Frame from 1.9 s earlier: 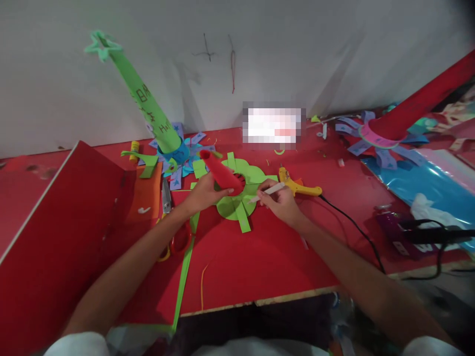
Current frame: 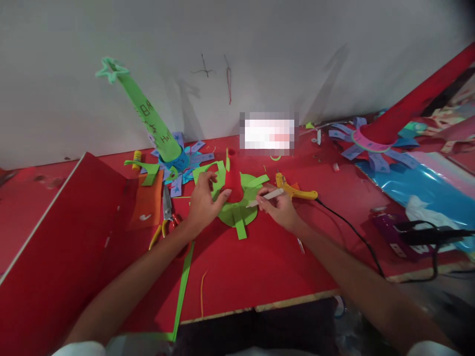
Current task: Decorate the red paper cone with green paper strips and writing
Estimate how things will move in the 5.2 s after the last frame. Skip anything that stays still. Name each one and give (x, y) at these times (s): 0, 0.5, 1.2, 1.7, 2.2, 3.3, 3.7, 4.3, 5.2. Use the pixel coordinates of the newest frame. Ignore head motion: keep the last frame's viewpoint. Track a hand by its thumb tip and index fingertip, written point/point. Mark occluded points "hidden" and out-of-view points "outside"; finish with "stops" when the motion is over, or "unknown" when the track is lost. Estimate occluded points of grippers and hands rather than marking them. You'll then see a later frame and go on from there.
white marker pen: (266, 197) (265, 195) (257, 206) (258, 204) (253, 206) (255, 207) (257, 208) stops
left hand: (229, 190)/(220, 180) (227, 206)/(234, 204) (225, 210)/(232, 213) (225, 210)/(231, 213) (226, 209)/(232, 212) (226, 209)/(231, 213) (226, 210)/(233, 215) stops
right hand: (256, 196)/(259, 202) (256, 195)/(259, 199) (248, 208)/(242, 209) (249, 206)/(248, 206) (245, 209)/(246, 208) (247, 210)/(248, 209) (247, 211)/(250, 212) stops

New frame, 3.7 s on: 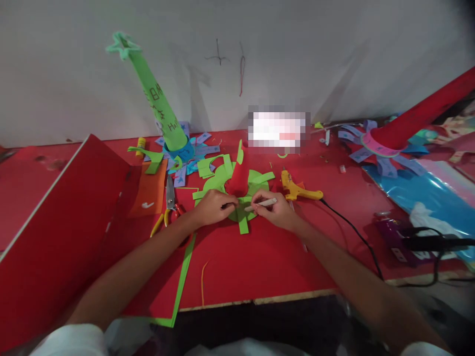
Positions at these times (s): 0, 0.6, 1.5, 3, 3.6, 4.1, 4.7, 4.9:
right hand: (251, 205)/(254, 207) (249, 207)/(252, 209) (252, 209)/(254, 210) (248, 212)/(249, 214) (250, 213)/(252, 216) (249, 209)/(248, 212) (249, 212)/(252, 216) (248, 213)/(249, 216)

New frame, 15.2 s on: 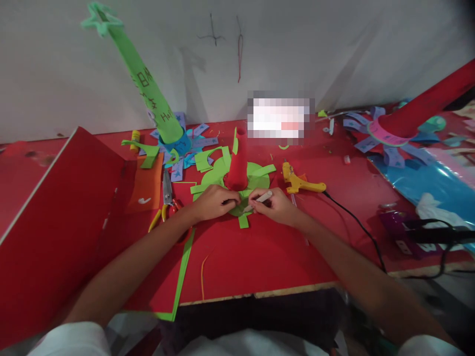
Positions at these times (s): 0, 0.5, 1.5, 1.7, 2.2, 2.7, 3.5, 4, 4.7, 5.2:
white marker pen: (259, 201) (259, 199) (259, 200) (259, 200) (269, 187) (260, 198) (267, 191) (273, 186) (273, 197) (279, 193)
left hand: (231, 202)/(237, 207) (230, 201)/(237, 207) (230, 201)/(237, 206) (231, 201)/(238, 206) (215, 182)/(226, 183) (210, 171)/(218, 170) (204, 162)/(207, 161) (201, 160)/(201, 160) (220, 168)/(221, 163) (230, 176)/(231, 162)
right hand: (249, 203)/(250, 207) (250, 201)/(251, 204) (250, 202)/(251, 206) (250, 201)/(251, 205) (261, 185)/(263, 192) (251, 200)/(250, 203) (257, 190)/(256, 196) (264, 182)/(266, 194) (264, 194)/(255, 193) (268, 191)/(262, 186)

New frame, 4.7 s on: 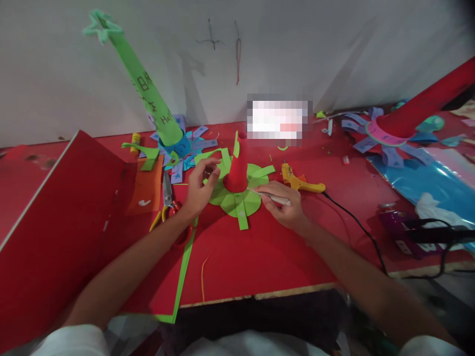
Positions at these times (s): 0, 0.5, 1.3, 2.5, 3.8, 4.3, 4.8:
white marker pen: (272, 198) (278, 194) (274, 194) (260, 196) (259, 196) (261, 194) (263, 193)
left hand: (219, 170)/(220, 165) (229, 178)/(230, 163) (235, 181)/(233, 170) (236, 182)/(233, 165) stops
right hand: (263, 195)/(254, 194) (267, 192)/(261, 187) (268, 194)/(259, 184) (259, 200)/(247, 189) (259, 200)/(247, 189) (260, 198)/(249, 187) (261, 197)/(252, 187)

